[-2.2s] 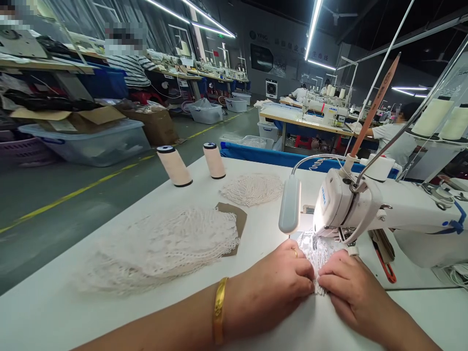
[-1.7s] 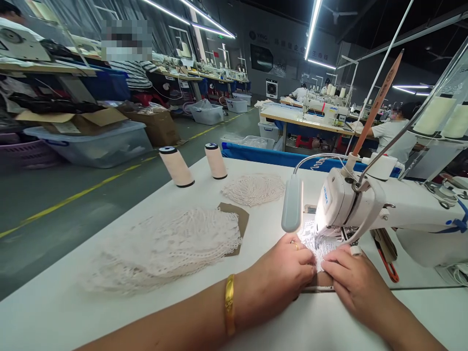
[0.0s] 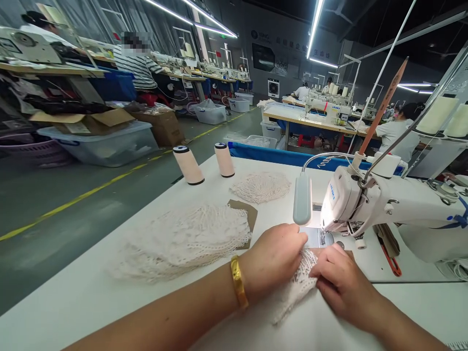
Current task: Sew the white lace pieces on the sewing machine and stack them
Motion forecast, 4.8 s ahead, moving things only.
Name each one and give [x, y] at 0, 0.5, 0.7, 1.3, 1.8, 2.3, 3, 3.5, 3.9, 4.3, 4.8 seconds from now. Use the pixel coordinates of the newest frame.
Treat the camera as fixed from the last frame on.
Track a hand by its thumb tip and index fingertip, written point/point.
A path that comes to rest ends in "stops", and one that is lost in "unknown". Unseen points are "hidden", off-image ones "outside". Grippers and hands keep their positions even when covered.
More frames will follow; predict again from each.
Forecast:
white lace piece: [301, 278] [295, 291] [296, 292] [303, 295] [307, 294] [306, 298] [308, 287] [300, 295] [308, 291] [315, 287] [317, 285]
left hand: [292, 252]/[293, 258] [319, 260]/[311, 259] [322, 259]/[315, 267] [323, 260]/[321, 269] [328, 266]/[336, 266] [325, 266]/[318, 270] [319, 257]/[319, 262] [319, 256]/[319, 265] [320, 254]/[320, 268] [319, 261]/[322, 275] [322, 264]/[324, 273]
right hand: [323, 276]/[313, 284] [326, 266]/[333, 279] [326, 266]/[324, 260] [329, 257]/[330, 268] [331, 259]/[331, 271] [332, 259]/[329, 269] [330, 257]/[331, 265] [327, 257]/[324, 256] [334, 261]/[330, 269] [338, 272]/[332, 277] [338, 270]/[333, 278]

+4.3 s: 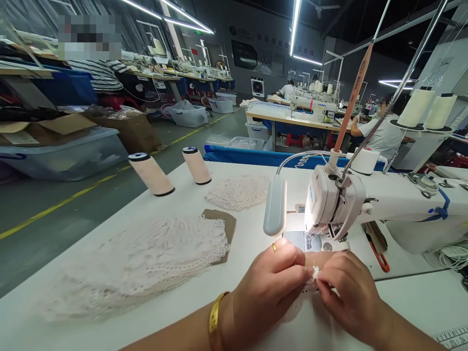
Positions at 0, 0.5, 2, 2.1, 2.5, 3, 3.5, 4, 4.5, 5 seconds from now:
white lace piece: [298, 300] [301, 298] [309, 265] [309, 266] [309, 262] [306, 253] [305, 249] [305, 253] [300, 240] [301, 234]
left hand: [303, 270]/[307, 286] [306, 273]/[309, 282] [305, 263]/[304, 269] [304, 262]/[302, 269] [304, 259]/[300, 268] [291, 268]/[296, 279] [302, 254]/[307, 261] [301, 275]/[301, 292] [300, 266]/[307, 277] [302, 260]/[303, 271]
right hand: [324, 280]/[317, 286] [324, 277]/[319, 287] [324, 257]/[311, 253] [323, 256]/[311, 253] [324, 256]/[312, 249] [320, 257]/[315, 267] [318, 249]/[317, 260] [321, 271]/[311, 275] [324, 265]/[311, 266] [323, 260]/[313, 261]

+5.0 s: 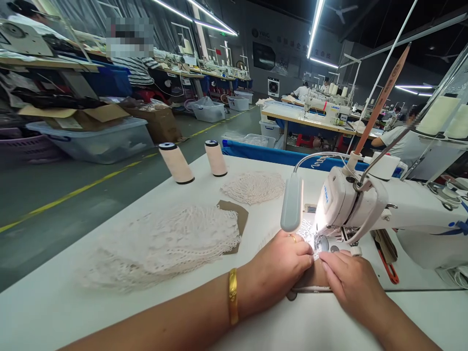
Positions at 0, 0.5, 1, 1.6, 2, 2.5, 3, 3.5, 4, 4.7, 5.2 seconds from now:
white lace piece: [309, 234] [310, 231] [295, 294] [324, 252] [325, 249] [324, 242] [319, 237] [314, 220] [289, 204] [256, 184] [256, 187]
left hand: [310, 260]/[309, 271] [308, 247]/[311, 258] [308, 249]/[294, 265] [310, 267]/[306, 281] [308, 268]/[310, 280] [309, 265]/[313, 274] [309, 250]/[312, 258] [316, 225]/[311, 226] [319, 197]/[316, 197] [253, 166]/[249, 162] [244, 174]/[239, 167]
right hand: [330, 263]/[319, 262] [329, 259]/[318, 254] [311, 293]/[301, 275] [329, 275]/[320, 283] [329, 274]/[322, 283] [329, 267]/[317, 269] [329, 261]/[316, 254] [328, 256]/[318, 241] [328, 260]/[319, 252] [326, 263]/[319, 254] [328, 265]/[320, 255]

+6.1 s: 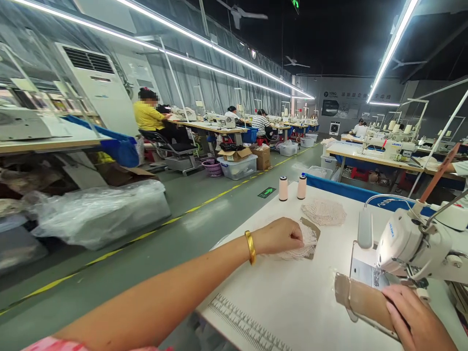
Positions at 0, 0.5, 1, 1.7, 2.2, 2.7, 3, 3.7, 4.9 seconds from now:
white lace piece: [296, 246] [371, 335] [374, 336] [377, 338] [383, 346] outside outside [377, 343] [383, 327]
left hand: [302, 247]/[289, 251] [362, 293]/[349, 280] [374, 295]/[367, 294] [386, 302]/[382, 305] [380, 307]/[377, 309] outside [374, 299]/[367, 306] [375, 293]/[368, 306] [371, 297]/[370, 302]
right hand: [390, 305]/[379, 294] [384, 303]/[373, 286] [384, 302]/[382, 303] [388, 298]/[383, 305] [395, 310]/[393, 321] outside [385, 299]/[389, 313] [389, 304]/[375, 296] [395, 296]/[380, 283]

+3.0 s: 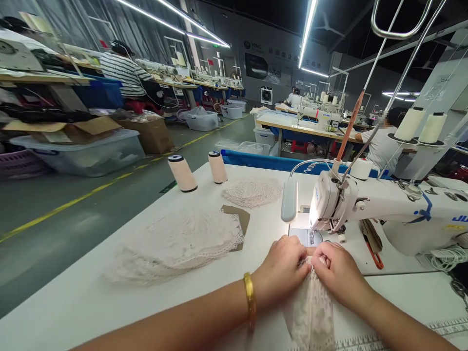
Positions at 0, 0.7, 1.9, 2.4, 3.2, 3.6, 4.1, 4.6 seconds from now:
white lace piece: [312, 306] [314, 302] [319, 280] [317, 256] [307, 249] [314, 259] [313, 250] [316, 243]
left hand: [308, 263]/[302, 273] [309, 257]/[305, 270] [307, 261]/[306, 266] [298, 258]/[304, 266] [319, 256]/[313, 263] [316, 277]/[311, 290] [314, 266]/[312, 279] [316, 247]/[307, 264]
right hand: [318, 258]/[321, 268] [321, 260]/[311, 258] [326, 250]/[315, 244] [324, 262]/[318, 269] [327, 242]/[324, 254] [318, 274]/[323, 284] [319, 263]/[324, 276] [322, 252]/[315, 254]

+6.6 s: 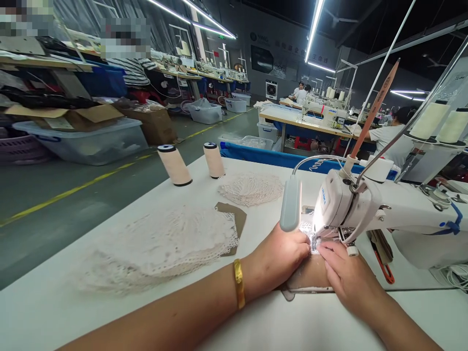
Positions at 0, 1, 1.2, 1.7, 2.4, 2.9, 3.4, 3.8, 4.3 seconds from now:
white lace piece: [309, 232] [303, 249] [306, 252] [306, 270] [316, 284] [316, 270] [316, 257] [315, 246] [312, 233]
right hand: [332, 263]/[315, 250] [335, 275]/[325, 285] [333, 277]/[313, 272] [331, 280]/[312, 276] [333, 276]/[319, 283] [340, 272]/[319, 271] [333, 284]/[315, 290] [333, 276]/[314, 277] [336, 267]/[314, 255]

